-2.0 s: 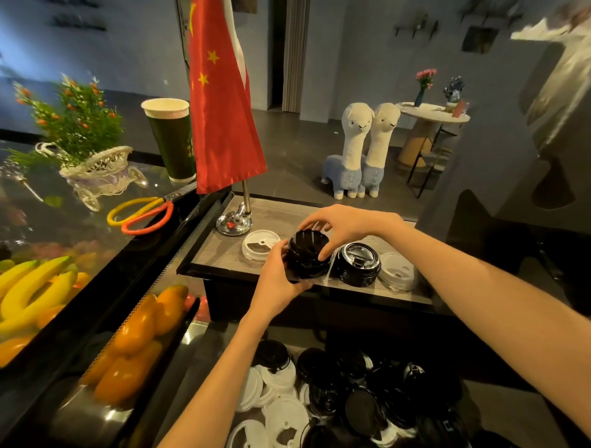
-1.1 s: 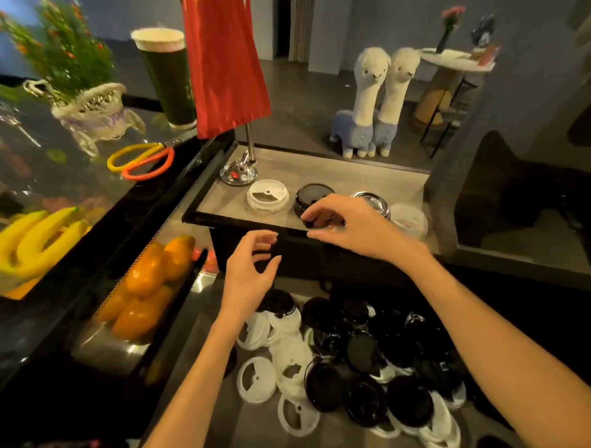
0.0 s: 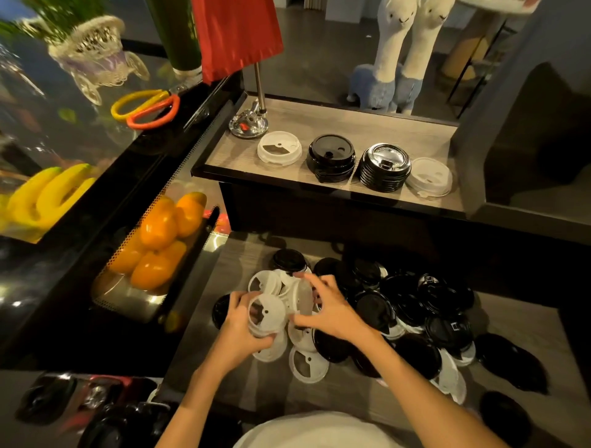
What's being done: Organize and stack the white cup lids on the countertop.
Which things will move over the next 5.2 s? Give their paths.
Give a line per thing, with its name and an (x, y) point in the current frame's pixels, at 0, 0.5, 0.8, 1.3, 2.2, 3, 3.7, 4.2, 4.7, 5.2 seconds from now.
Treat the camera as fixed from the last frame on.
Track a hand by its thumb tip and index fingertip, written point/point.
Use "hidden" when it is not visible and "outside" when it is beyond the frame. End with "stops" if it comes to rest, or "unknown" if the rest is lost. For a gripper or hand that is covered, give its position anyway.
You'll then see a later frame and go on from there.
stack of white cup lids: (279, 308) (302, 281) (306, 279) (320, 284) (304, 283) (243, 334) (285, 322) (290, 318) (290, 317) (289, 295)
left hand: (275, 339)/(263, 295) (304, 304)/(287, 258) (293, 275)/(294, 254) (282, 268)/(314, 271) (284, 268)/(302, 257) (230, 317)/(242, 312) (270, 303)/(289, 295) (269, 297)/(294, 296) (268, 294)/(296, 292) (266, 274)/(292, 266)
right hand: (289, 319)/(293, 276) (308, 305)/(318, 259) (304, 301)/(315, 247) (301, 303)/(319, 257) (295, 303)/(304, 252) (304, 319)/(307, 309) (291, 305)/(287, 284) (288, 331)/(289, 285) (287, 337)/(290, 285) (288, 318)/(289, 264)

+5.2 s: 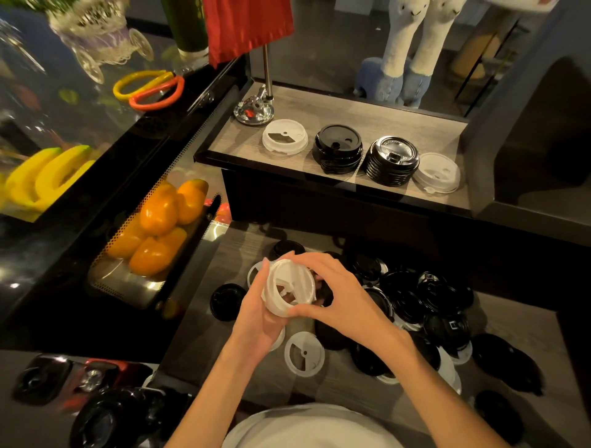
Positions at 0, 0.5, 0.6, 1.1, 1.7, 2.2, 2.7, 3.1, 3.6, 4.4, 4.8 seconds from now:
stack of white cup lids: (289, 287) (277, 209) (272, 184) (287, 121) (282, 129) (283, 135) stops
white cup lid: (278, 339) (278, 339) (278, 339) (278, 339) (278, 339) (278, 339) (278, 339) (269, 332) (268, 307) (283, 287) (280, 280)
white cup lid: (304, 354) (304, 354) (304, 354) (304, 354) (304, 354) (304, 354) (304, 354) (299, 357) (314, 306) (288, 286) (284, 280)
left hand: (266, 264)/(293, 258) (251, 195)/(283, 191) (242, 170)/(275, 167) (250, 138)/(252, 122) (257, 143)/(262, 125) (251, 142)/(255, 125) (271, 298)/(273, 283) (267, 354)/(266, 309) (278, 330)/(265, 282) (293, 319)/(272, 254) (290, 297)/(275, 256)
right hand: (287, 310)/(290, 256) (267, 238)/(278, 175) (261, 212)/(274, 150) (277, 135)/(288, 97) (273, 144)/(286, 110) (270, 149)/(291, 112) (296, 292)/(293, 281) (305, 373)/(293, 330) (305, 319)/(306, 277) (293, 303)/(297, 252) (288, 298)/(293, 250)

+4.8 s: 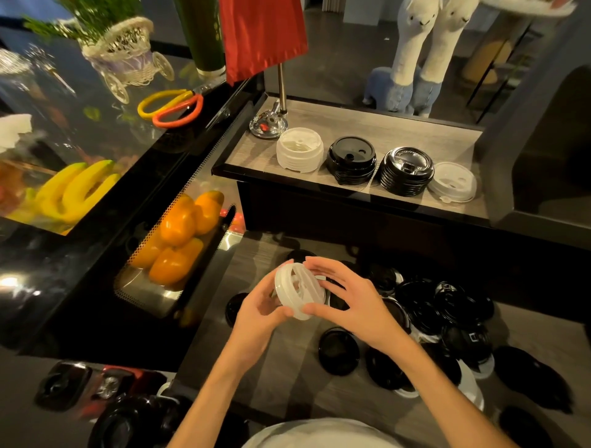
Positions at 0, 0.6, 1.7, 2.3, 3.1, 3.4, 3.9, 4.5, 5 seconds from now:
white cup lid: (296, 290) (246, 319) (256, 337) (276, 328) (287, 322) (290, 314) (289, 309) (300, 260) (298, 146)
white cup lid: (301, 290) (245, 318) (253, 336) (274, 327) (284, 321) (288, 312) (287, 307) (297, 256) (289, 130)
pair of white cup lids: hidden (305, 296) (300, 316) (290, 289) (291, 315) (291, 311) (290, 307) (300, 258) (298, 145)
left hand: (308, 307)/(291, 266) (232, 300)/(248, 297) (248, 315)/(259, 315) (271, 302)/(286, 302) (268, 296)/(299, 294) (269, 297)/(295, 291) (260, 296)/(288, 286) (278, 251)/(291, 246) (265, 135)/(284, 139)
right hand: (305, 308)/(309, 260) (315, 313)/(306, 296) (299, 344)/(301, 306) (297, 312)/(294, 296) (295, 338)/(285, 286) (274, 333)/(294, 290) (276, 328)/(293, 285) (292, 286)/(299, 226) (285, 169)/(296, 119)

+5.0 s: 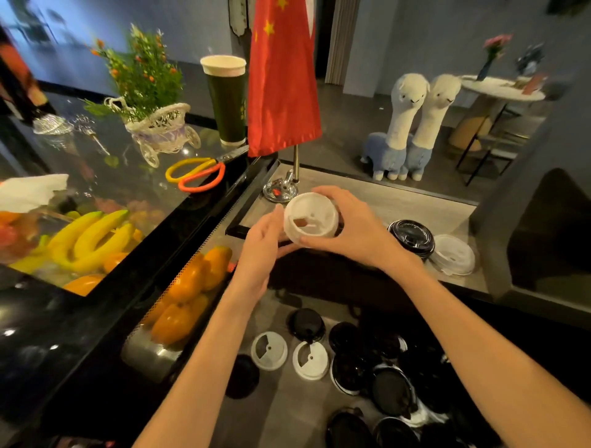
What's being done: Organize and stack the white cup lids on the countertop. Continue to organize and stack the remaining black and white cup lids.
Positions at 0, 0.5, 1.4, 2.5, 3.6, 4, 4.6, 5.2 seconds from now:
white cup lid: (310, 219) (309, 206) stops
white cup lid: (310, 219) (308, 204) hidden hidden hidden hidden hidden hidden
pair of white cup lids: (310, 217) (308, 198) hidden hidden hidden hidden hidden hidden
bunch of black cup lids: (352, 372) (352, 372) (352, 372) (340, 367) (371, 377) (373, 375) (369, 373) (391, 292)
left hand: (281, 209)/(297, 210) (278, 206)/(286, 198) (323, 333)/(324, 328) (354, 379)/(333, 341) (348, 350)/(369, 348) (342, 352)/(367, 350) (347, 351)/(370, 339) (355, 275)/(387, 274)
right hand: (299, 241)/(310, 195) (308, 212)/(307, 186) (364, 331)/(363, 320) (375, 396)/(391, 357) (364, 392)/(377, 338) (377, 384)/(392, 337) (366, 389)/(377, 339) (383, 311)/(402, 261)

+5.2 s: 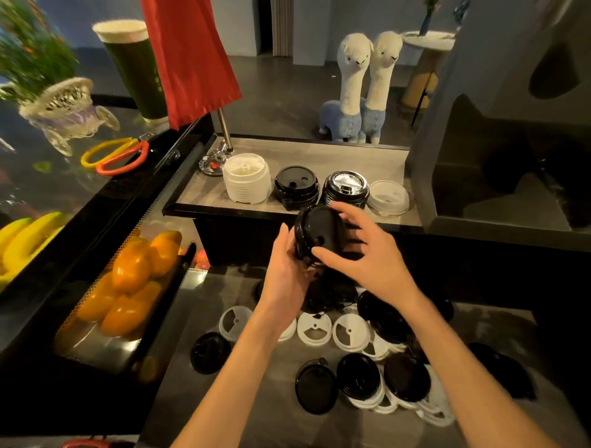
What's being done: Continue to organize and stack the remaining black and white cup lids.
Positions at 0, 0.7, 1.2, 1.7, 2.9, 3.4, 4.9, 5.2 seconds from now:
bunch of black cup lids: (319, 236) (297, 177) stops
bunch of white cup lids: (235, 322) (235, 322) (235, 322) (235, 322) (245, 341) (266, 318) (259, 331) (236, 349)
white cup lid: (314, 329) (314, 329) (314, 329) (314, 329) (281, 323) (282, 312) (261, 330) (237, 348)
left hand: (288, 228)/(320, 222) (267, 193)/(271, 185) (266, 196)/(274, 186) (254, 276)/(258, 272) (246, 341)/(231, 325) (260, 323)/(265, 315) (243, 316)/(265, 305) (221, 333)/(239, 325)
right hand: (316, 255)/(330, 205) (295, 178)/(293, 153) (294, 185)/(292, 159) (289, 253)/(283, 244) (284, 337)/(287, 334) (278, 329)/(282, 327) (265, 331)/(277, 298) (276, 343)/(277, 307)

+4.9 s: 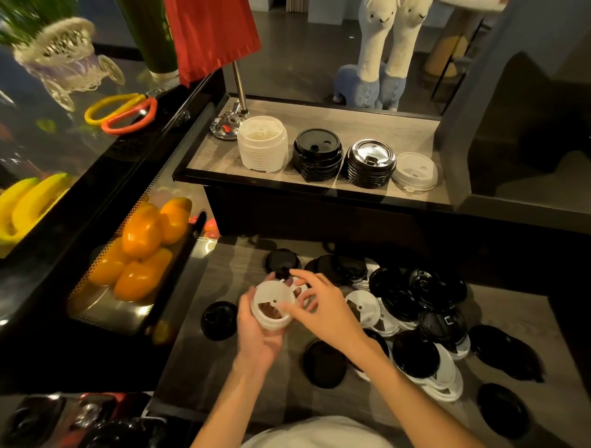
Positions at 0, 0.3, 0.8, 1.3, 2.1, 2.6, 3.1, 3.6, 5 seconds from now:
bunch of white cup lids: (272, 305) (247, 320) (249, 326) (268, 318) (297, 315) (298, 321) (310, 324) (325, 315) (321, 314)
white cup lid: (272, 303) (247, 319) (248, 325) hidden hidden hidden hidden hidden hidden
white cup lid: (298, 291) (285, 294) (295, 317) (276, 296) (299, 312) (303, 320) (314, 323) (330, 313) (326, 312)
white cup lid: (364, 309) (364, 309) (364, 309) (364, 309) (364, 309) (365, 315) (369, 283) (345, 287) (348, 292)
left hand: (255, 288)/(278, 279) (232, 304)/(250, 296) (235, 312)/(254, 302) (252, 298)/(280, 293) (286, 292)/(307, 292) (289, 297)/(309, 299) (308, 297)/(316, 309) (314, 288)/(340, 293) (290, 283)/(331, 289)
right hand: (279, 305)/(291, 272) (286, 316)/(288, 281) (294, 336)/(299, 298) (282, 319)/(290, 269) (334, 305)/(333, 278) (389, 328)/(354, 296) (363, 297)/(351, 270) (325, 306)/(324, 266) (338, 316)/(347, 262)

